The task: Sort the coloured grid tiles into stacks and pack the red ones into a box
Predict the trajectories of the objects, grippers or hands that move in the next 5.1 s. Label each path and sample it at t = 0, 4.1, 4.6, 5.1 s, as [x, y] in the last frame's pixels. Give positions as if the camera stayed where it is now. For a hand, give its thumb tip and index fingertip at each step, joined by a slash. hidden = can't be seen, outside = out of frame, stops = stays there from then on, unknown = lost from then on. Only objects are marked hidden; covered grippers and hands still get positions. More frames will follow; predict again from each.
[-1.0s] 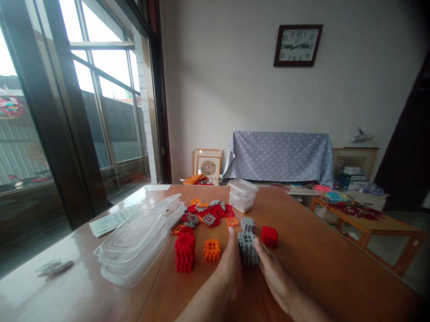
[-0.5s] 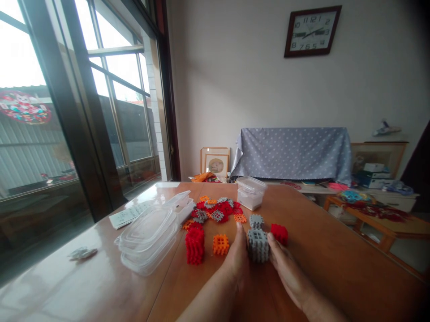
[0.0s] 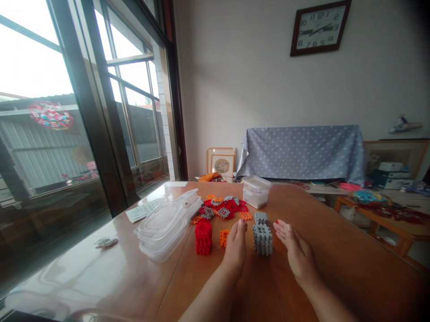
left hand: [242, 222]/[248, 222] [228, 196]/[224, 196] [247, 206]/[245, 205] [257, 192]/[255, 194]

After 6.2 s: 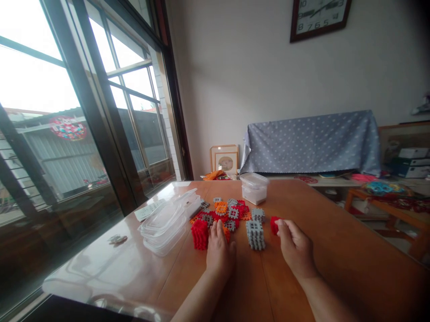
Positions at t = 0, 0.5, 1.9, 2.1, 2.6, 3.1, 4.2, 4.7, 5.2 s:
stack of orange grid tiles: [225, 233] [224, 232] [263, 267] [279, 263] [288, 243] [287, 246] stops
left hand: [232, 244]/[220, 222] [228, 239]/[219, 222] [267, 281]/[258, 247] [284, 275]/[272, 243] [295, 253]/[284, 234] [300, 264]/[280, 232] [231, 239]/[235, 232] [232, 236]/[231, 235] [234, 221]/[234, 219]
right hand: [281, 224]/[276, 227] [284, 223]/[278, 227] [321, 218]/[310, 217] [329, 218]/[317, 216] [323, 217]/[314, 217] [318, 218]/[309, 219] [303, 217]/[297, 217] [301, 216]/[296, 217] [288, 220]/[286, 216]

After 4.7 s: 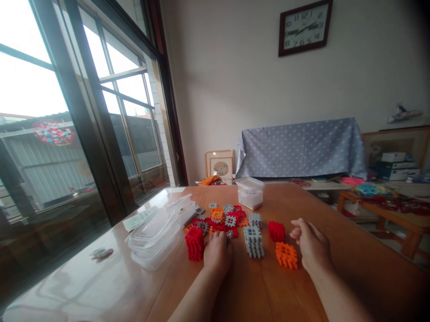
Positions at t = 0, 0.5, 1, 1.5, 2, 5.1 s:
grey grid tile: [229, 229] [229, 225] [247, 234] [253, 230] stops
left hand: [230, 244]/[228, 243] [231, 227]/[231, 225] [238, 232]/[237, 228] [227, 222]/[235, 219] [239, 242]/[251, 238] unknown
right hand: [300, 220]/[294, 221] [287, 225]/[285, 220] [250, 246]/[251, 222] [257, 235]/[257, 219] [257, 236]/[255, 221] unknown

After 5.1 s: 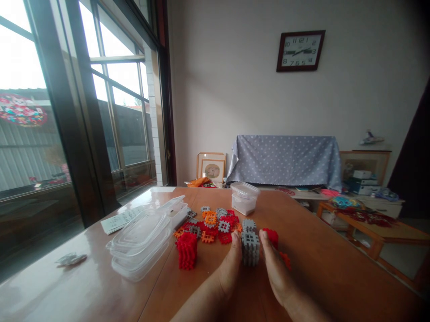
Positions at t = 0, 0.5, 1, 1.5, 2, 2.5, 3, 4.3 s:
grey grid tile: [224, 226] [224, 226] [224, 226] [224, 226] [224, 226] [226, 222] [228, 218] [250, 237]

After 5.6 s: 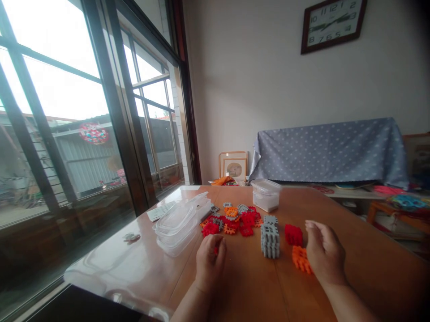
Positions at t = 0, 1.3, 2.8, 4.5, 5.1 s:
right hand: [310, 226]/[307, 223] [324, 226]/[315, 224] [219, 228]/[219, 222] [221, 227]/[206, 228] [213, 230]/[198, 230]

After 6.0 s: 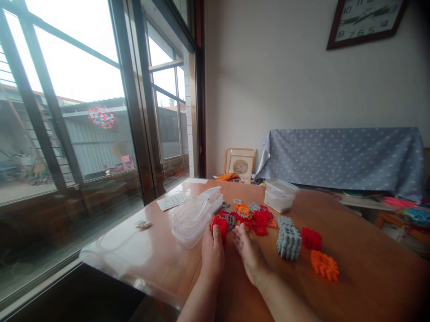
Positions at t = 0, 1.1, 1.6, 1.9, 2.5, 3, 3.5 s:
red grid tile: [260, 230] [260, 230] [260, 230] [260, 230] [263, 232] [260, 239] [260, 238]
left hand: [216, 227]/[217, 218] [227, 233]/[216, 216] [264, 237]/[263, 233] [264, 233]/[266, 233] [260, 228]/[260, 233] [261, 243]/[262, 229] [264, 243]/[263, 233]

